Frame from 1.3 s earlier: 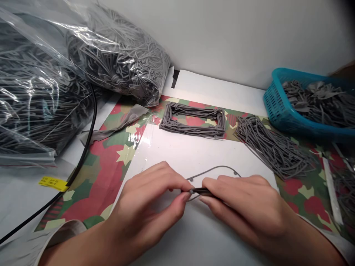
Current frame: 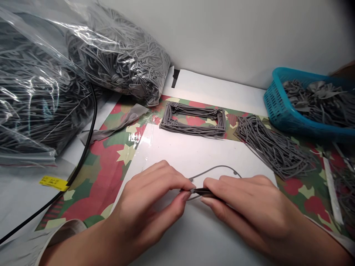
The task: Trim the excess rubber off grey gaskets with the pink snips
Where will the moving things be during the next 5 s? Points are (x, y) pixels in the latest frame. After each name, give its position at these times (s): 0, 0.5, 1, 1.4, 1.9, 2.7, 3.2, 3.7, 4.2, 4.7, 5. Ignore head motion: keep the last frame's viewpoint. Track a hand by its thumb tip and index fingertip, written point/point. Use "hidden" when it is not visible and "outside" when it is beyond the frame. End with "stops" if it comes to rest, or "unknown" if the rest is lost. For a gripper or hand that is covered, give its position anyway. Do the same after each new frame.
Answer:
pink snips with dark blades: (209, 193) (223, 190) (236, 215) (228, 212) (212, 219) (233, 196) (227, 189) (223, 188) (224, 189) stops
left hand: (181, 188)/(195, 199) (180, 189)/(194, 198) (183, 189)/(198, 195) (184, 187)/(197, 195) (184, 189)/(195, 197) (180, 186)/(190, 192) (182, 186)/(195, 194) (184, 194)/(205, 183) (186, 192)/(198, 193) (184, 182)/(195, 188) (187, 187)/(199, 196)
right hand: (210, 198)/(201, 192) (219, 196)/(224, 206) (209, 196)/(200, 198) (212, 195)/(198, 196) (209, 197)/(199, 204) (208, 199)/(204, 207) (195, 192)/(196, 200) (186, 193)/(203, 199) (188, 193)/(196, 203) (191, 187)/(195, 194) (187, 195)/(192, 193)

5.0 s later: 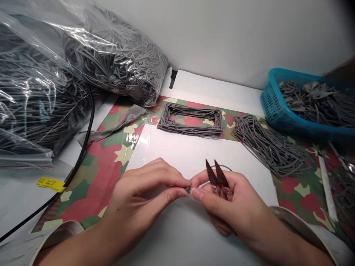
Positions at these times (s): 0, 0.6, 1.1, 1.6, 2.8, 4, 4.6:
pink snips with dark blades: (221, 186) (221, 186) (214, 192) (205, 192) (201, 191) (201, 194) (199, 195)
left hand: (183, 186)/(195, 195) (181, 188)/(193, 196) (178, 186)/(187, 192) (178, 186)/(187, 193) (181, 184)/(189, 200) (181, 185)/(190, 202) (181, 187)/(190, 202)
right hand: (184, 194)/(189, 192) (189, 186)/(192, 194) (206, 197)/(204, 201) (203, 197)/(197, 200) (198, 198)/(189, 194) (201, 200)/(196, 201) (201, 202)/(198, 205)

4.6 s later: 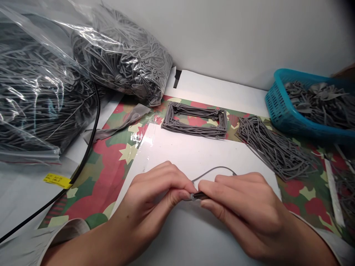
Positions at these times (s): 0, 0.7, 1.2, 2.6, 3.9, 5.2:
pink snips with dark blades: (204, 196) (240, 189) (246, 203) (235, 199) (227, 196) (226, 194)
left hand: (186, 187)/(195, 202) (189, 187)/(197, 193) (189, 189)/(195, 197) (184, 191)/(196, 202) (182, 189)/(195, 198) (180, 188)/(188, 197)
right hand: (207, 202)/(203, 206) (200, 192)/(207, 198) (206, 196)/(200, 201) (203, 199)/(200, 208) (208, 191)/(203, 193) (194, 201)/(200, 206)

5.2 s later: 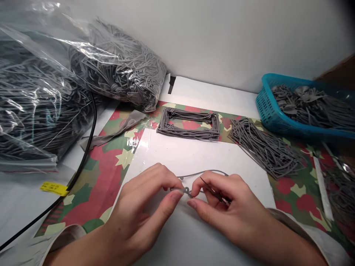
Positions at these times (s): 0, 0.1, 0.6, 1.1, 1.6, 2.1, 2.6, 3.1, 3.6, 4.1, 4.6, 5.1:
pink snips with dark blades: (217, 194) (219, 193) (224, 189) (227, 187) (232, 174) (294, 145) (252, 107) (216, 102) outside hidden hidden hidden
grey rubber gasket: (189, 184) (189, 184) (189, 183) (190, 183) (194, 178) (208, 156) (199, 120) (187, 119) (192, 122) hidden hidden hidden
left hand: (174, 190)/(182, 199) (173, 189)/(181, 199) (174, 188)/(179, 201) (173, 188)/(182, 195) (173, 178)/(178, 187) (147, 136)/(153, 146) (175, 108)/(169, 115) (168, 111)/(161, 105) (183, 111)/(176, 100) (246, 128)/(243, 117) (242, 117)/(236, 108) (248, 114)/(240, 106)
right hand: (188, 202)/(193, 206) (189, 201)/(194, 206) (194, 195)/(199, 201) (195, 193)/(201, 198) (208, 183)/(218, 193) (259, 163)/(269, 164) (228, 111)/(228, 121) (207, 105)/(208, 103) outside/(330, 64) unknown

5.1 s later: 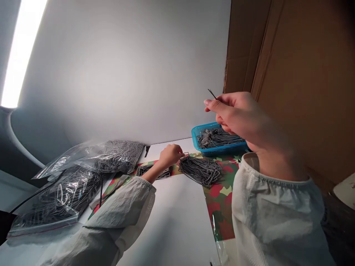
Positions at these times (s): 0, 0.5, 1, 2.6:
pink snips with dark blades: (218, 100) (217, 101) (217, 101) (213, 105)
grey rubber gasket: (194, 166) (194, 158) (193, 155) (171, 191)
left hand: (184, 154)/(181, 151) (190, 146)/(188, 145) (194, 131)/(193, 135) (159, 180)/(153, 187)

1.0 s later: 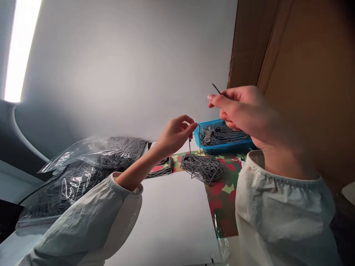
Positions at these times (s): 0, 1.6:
grey rubber gasket: (195, 151) (173, 188)
left hand: (196, 127)/(195, 131) (160, 176)/(154, 183)

